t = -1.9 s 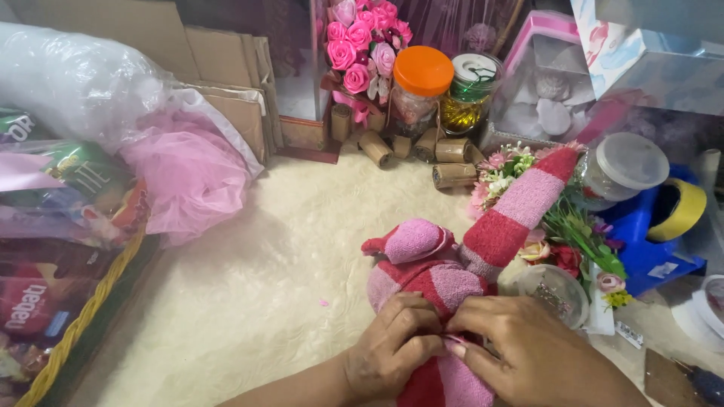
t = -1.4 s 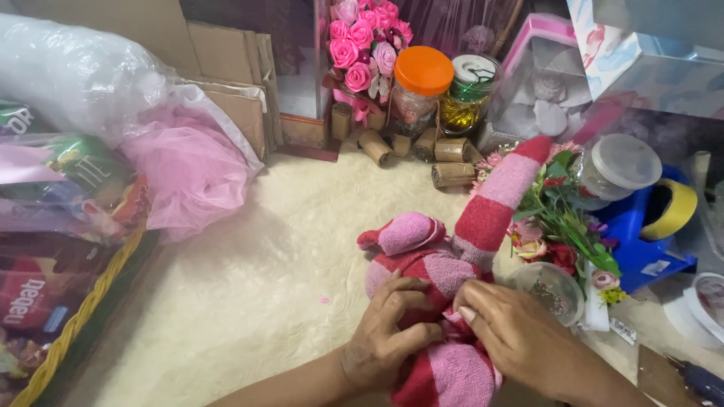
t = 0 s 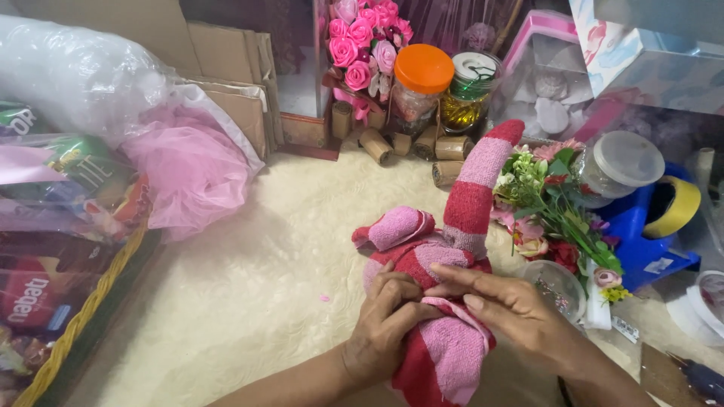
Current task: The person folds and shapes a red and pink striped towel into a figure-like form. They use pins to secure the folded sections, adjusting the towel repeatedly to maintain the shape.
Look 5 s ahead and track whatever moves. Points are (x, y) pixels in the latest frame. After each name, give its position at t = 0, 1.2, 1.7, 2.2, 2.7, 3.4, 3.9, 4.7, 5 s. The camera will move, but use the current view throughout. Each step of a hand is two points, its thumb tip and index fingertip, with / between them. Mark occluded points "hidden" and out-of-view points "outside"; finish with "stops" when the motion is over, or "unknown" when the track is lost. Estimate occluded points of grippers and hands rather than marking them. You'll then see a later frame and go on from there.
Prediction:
red and pink striped towel: (436, 283) (438, 272) (440, 272) (441, 271) (451, 285) (449, 282) (454, 283) (449, 282) (447, 282)
left hand: (426, 309)/(440, 306) (439, 319)/(432, 305) (438, 305)/(428, 290) (429, 310)/(419, 310) (448, 334)/(439, 322) (440, 335)/(436, 310) (438, 335)/(436, 315) (430, 332)/(438, 313) (433, 329)/(436, 301)
right hand: (465, 302)/(434, 272) (469, 288)/(454, 282) (471, 294)/(459, 287) (459, 276)/(445, 269) (479, 301)/(467, 292) (480, 297)/(461, 292) (482, 308)/(464, 294) (484, 311)/(458, 300) (471, 301)/(453, 287)

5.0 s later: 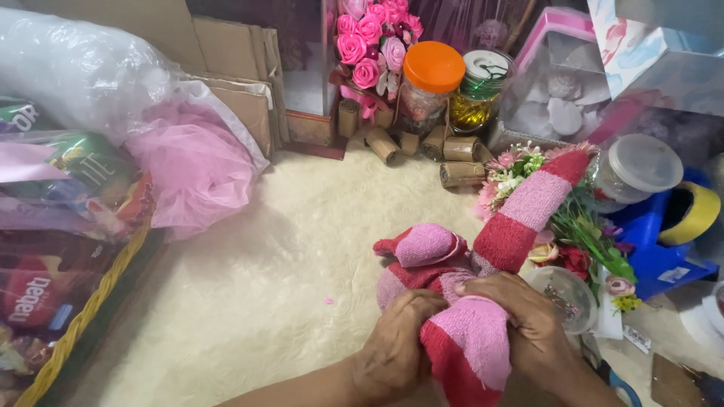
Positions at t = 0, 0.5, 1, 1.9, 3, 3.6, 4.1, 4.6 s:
red and pink striped towel: (455, 288) (461, 291) (460, 292) (460, 294) (461, 294) (460, 295) (462, 299) (468, 302)
left hand: (439, 336)/(443, 307) (436, 350)/(452, 327) (446, 336)/(456, 307) (457, 342)/(447, 333) (457, 343)/(450, 326) (452, 327)/(446, 316) stops
right hand: (480, 309)/(461, 293) (482, 337)/(470, 298) (483, 334)/(467, 297) (495, 333)/(475, 314) (521, 346)/(501, 331) (545, 375)/(517, 369) (468, 392)/(459, 379) unknown

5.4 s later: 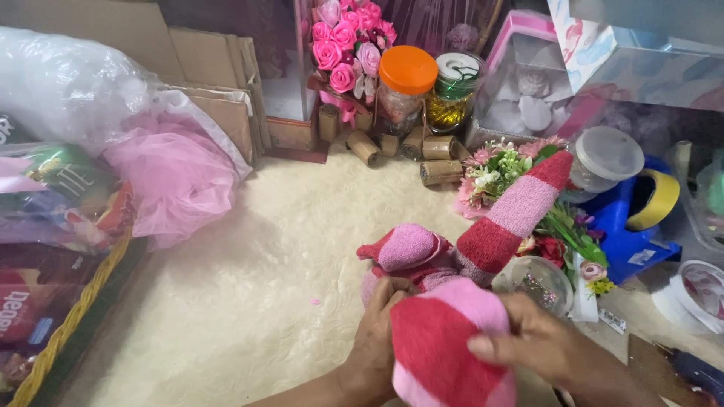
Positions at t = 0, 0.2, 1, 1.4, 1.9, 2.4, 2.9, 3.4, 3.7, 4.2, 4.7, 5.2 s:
red and pink striped towel: (447, 292) (430, 274) (428, 274) (431, 272) (440, 264) (443, 267) (438, 264) stops
left hand: (409, 298)/(431, 292) (432, 326)/(414, 294) (424, 323)/(423, 308) (426, 317)/(412, 308) (451, 322)/(458, 290) (442, 312)/(456, 293) (442, 312)/(458, 290) (438, 314)/(456, 290) (437, 315)/(457, 289) (441, 318)/(459, 291) (442, 308)/(458, 288) (451, 308)/(456, 288)
right hand: (468, 346)/(442, 347) (459, 232)/(420, 275) (462, 347)/(441, 318) (459, 343)/(444, 315) (463, 344)/(449, 322) (565, 280)/(555, 276) (542, 278)/(538, 284) (549, 282)/(544, 277) (544, 276)/(542, 286) (549, 275)/(540, 285) (559, 272)/(561, 271) (508, 304)/(495, 301)

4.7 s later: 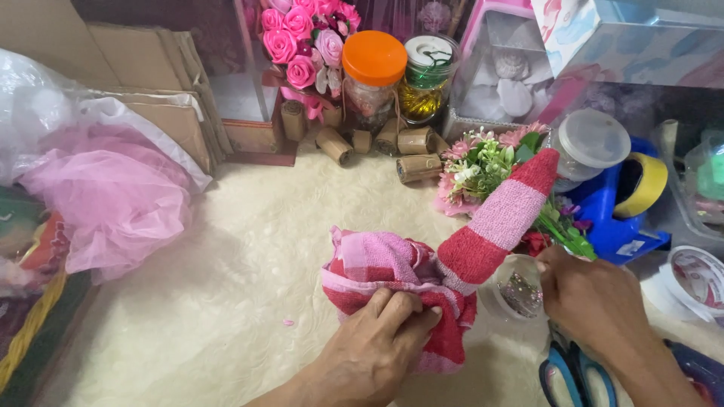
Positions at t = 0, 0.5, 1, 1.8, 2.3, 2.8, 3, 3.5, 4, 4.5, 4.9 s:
straight pin: hidden (469, 323) (465, 320) (458, 315) (455, 314) hidden hidden hidden hidden hidden hidden
left hand: (420, 331)/(437, 307) (430, 332)/(435, 308) (430, 333)/(435, 305) (433, 333)/(436, 306) (434, 337)/(436, 308) (430, 339)/(426, 318) (426, 354)/(429, 317) (427, 353)/(420, 327) (436, 355)/(421, 325) (433, 352)/(426, 328) (430, 349)/(416, 334)
right hand: (545, 272)/(547, 269) (491, 321)/(478, 315) (470, 324)/(464, 317) (474, 312)/(463, 310) (468, 311)/(461, 313) (466, 313)/(462, 313) (467, 314)/(466, 310) (461, 312)/(462, 313) (473, 307)/(471, 310) (469, 310)/(472, 312) (464, 320)/(466, 323)

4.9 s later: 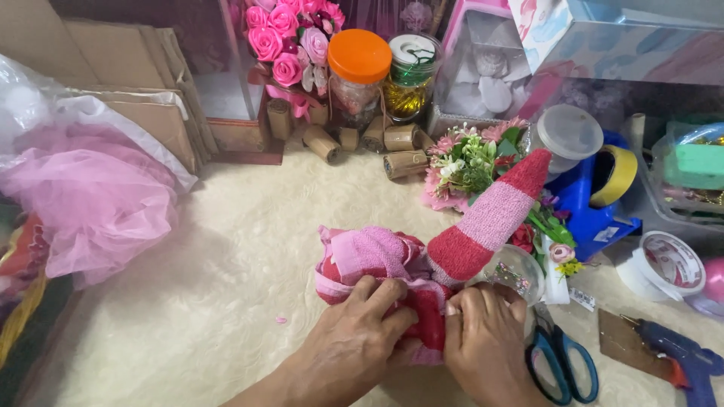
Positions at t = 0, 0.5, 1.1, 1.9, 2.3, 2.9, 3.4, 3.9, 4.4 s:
left hand: (421, 337)/(407, 323) (417, 341)/(402, 323) (413, 338)/(401, 315) (413, 339)/(399, 309) (409, 337)/(398, 309) (393, 304)/(402, 272) (398, 303)/(355, 304) (390, 305)/(355, 300) (390, 305)/(359, 297)
right hand: (453, 310)/(455, 312) (449, 312)/(448, 313) (449, 326)/(442, 309) (444, 323)/(434, 306) (441, 330)/(428, 310) (526, 292)/(519, 268) (537, 272)/(528, 265) (525, 271)/(517, 270) (521, 268)/(518, 272)

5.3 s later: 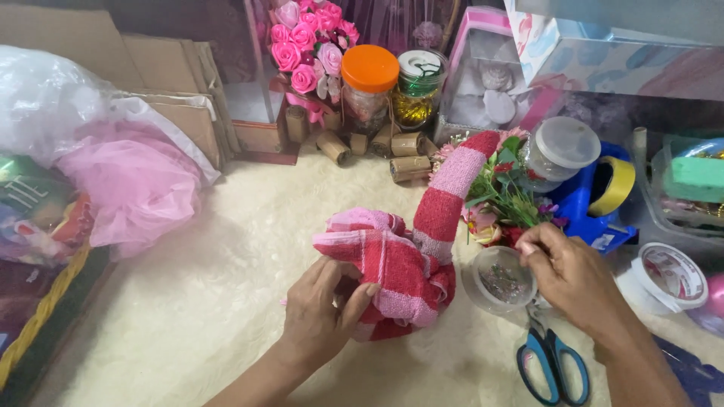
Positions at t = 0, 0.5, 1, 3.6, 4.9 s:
red and pink striped towel: (396, 263) (392, 262) (393, 261) (398, 268) (393, 247)
straight pin: (518, 251) (434, 267) (439, 259) hidden (405, 265)
left hand: (372, 283)/(355, 283) (369, 281)/(356, 271) (380, 292)/(361, 259) (356, 292)/(336, 237) (381, 284)/(376, 246)
right hand: (525, 251)/(518, 257) (446, 255)/(433, 263) (455, 246)/(441, 253) (423, 360)/(422, 355) (425, 259)/(415, 259)

